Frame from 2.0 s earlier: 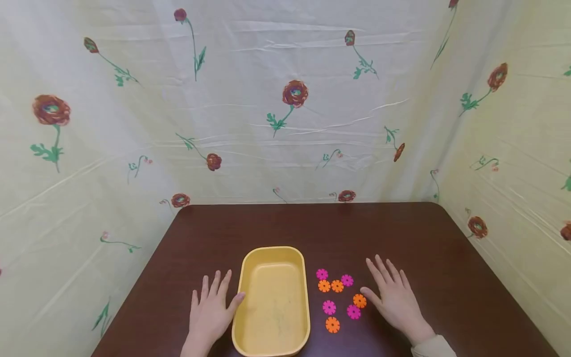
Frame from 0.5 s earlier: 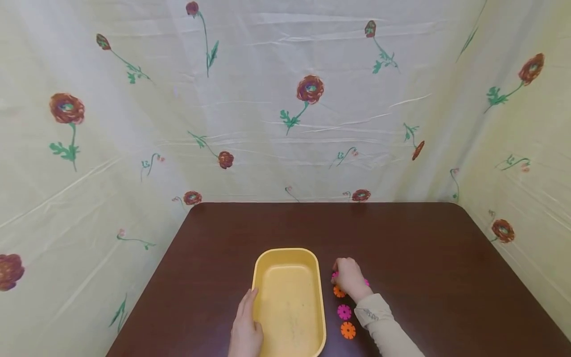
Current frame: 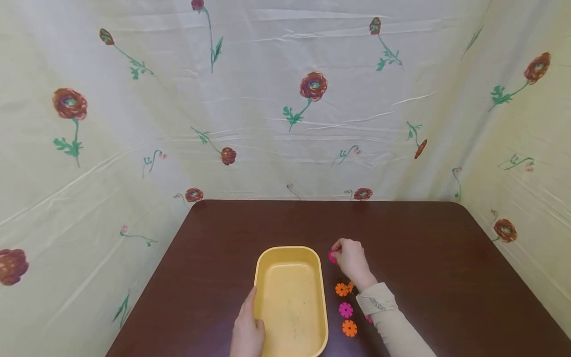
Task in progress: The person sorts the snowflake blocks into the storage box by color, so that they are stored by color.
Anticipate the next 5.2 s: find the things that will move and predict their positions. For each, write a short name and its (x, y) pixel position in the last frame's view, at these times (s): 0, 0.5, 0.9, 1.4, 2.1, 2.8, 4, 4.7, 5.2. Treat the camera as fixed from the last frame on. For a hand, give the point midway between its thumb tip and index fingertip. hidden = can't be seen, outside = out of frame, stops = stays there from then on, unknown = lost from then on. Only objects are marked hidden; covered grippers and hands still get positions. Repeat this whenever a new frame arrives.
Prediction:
pink snowflake block: (333, 257) (276, 267) (275, 280) stops
left hand: (248, 303) (250, 305) (249, 306) (249, 306) (250, 307) (248, 300) (250, 304) (252, 308) (255, 314)
right hand: (322, 253) (271, 261) (268, 274) (269, 273) (267, 272) (266, 257) (344, 261) (354, 281) (359, 284)

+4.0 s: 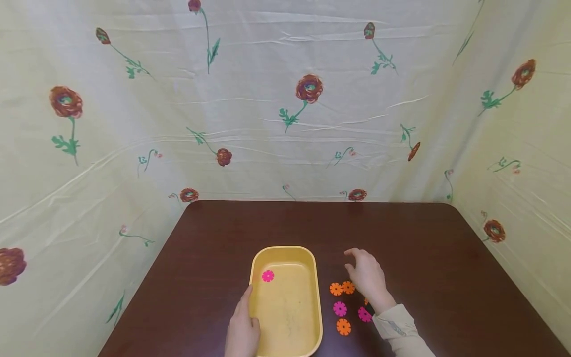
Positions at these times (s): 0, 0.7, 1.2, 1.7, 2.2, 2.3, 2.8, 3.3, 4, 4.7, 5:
pink snowflake block: (357, 282) (357, 282) (362, 284) (362, 283) (363, 285) (362, 283) (332, 261) (310, 258) (281, 258) (279, 273) (284, 274)
right hand: (336, 259) (346, 279) (351, 282) (353, 283) (353, 282) (351, 280) (322, 258) (302, 254) (275, 253) (277, 269) (280, 272)

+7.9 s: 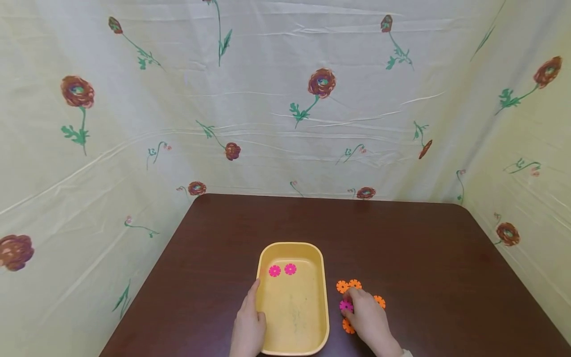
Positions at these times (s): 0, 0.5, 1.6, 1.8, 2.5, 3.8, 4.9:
pink snowflake block: (346, 306) (348, 304) (340, 274) (327, 269) (289, 258) (273, 285) (271, 287)
right hand: (333, 305) (336, 305) (329, 268) (316, 263) (280, 252) (266, 279) (268, 281)

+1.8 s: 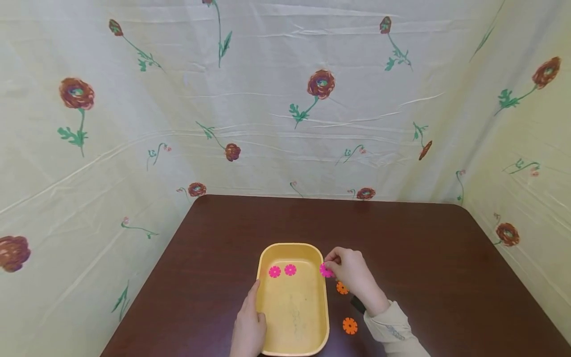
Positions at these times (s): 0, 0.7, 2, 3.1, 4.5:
pink snowflake block: (327, 270) (289, 259) (273, 286) stops
right hand: (316, 264) (280, 253) (266, 280) (268, 282) (306, 254)

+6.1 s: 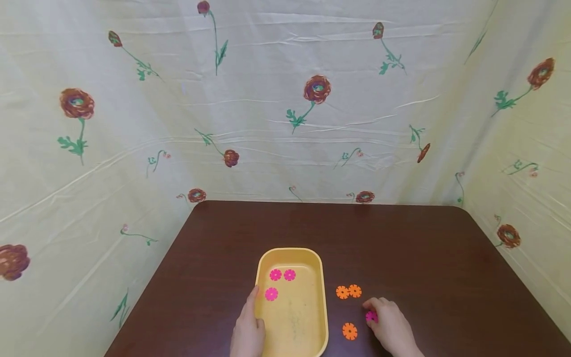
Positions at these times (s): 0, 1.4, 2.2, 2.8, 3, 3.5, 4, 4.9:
pink snowflake block: (371, 317) (368, 309) (329, 273) (296, 263) (288, 264) (283, 276) (288, 292) (288, 292)
right hand: (355, 315) (356, 302) (319, 265) (289, 257) (281, 257) (277, 269) (282, 279) (284, 278)

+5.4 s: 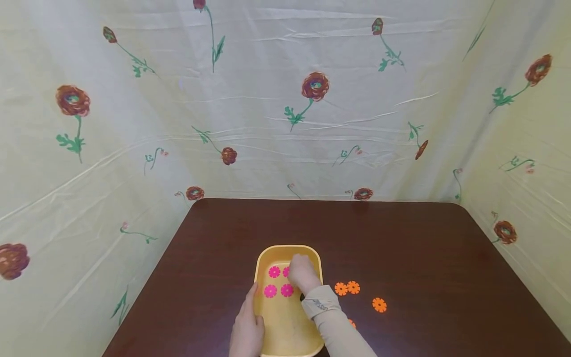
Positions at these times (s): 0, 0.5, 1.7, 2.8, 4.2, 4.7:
orange snowflake block: (341, 289) (341, 289) (341, 289) (339, 288) (338, 281) (336, 270)
right hand: (284, 271) (290, 255) (325, 280) (330, 285) (330, 277) (326, 265)

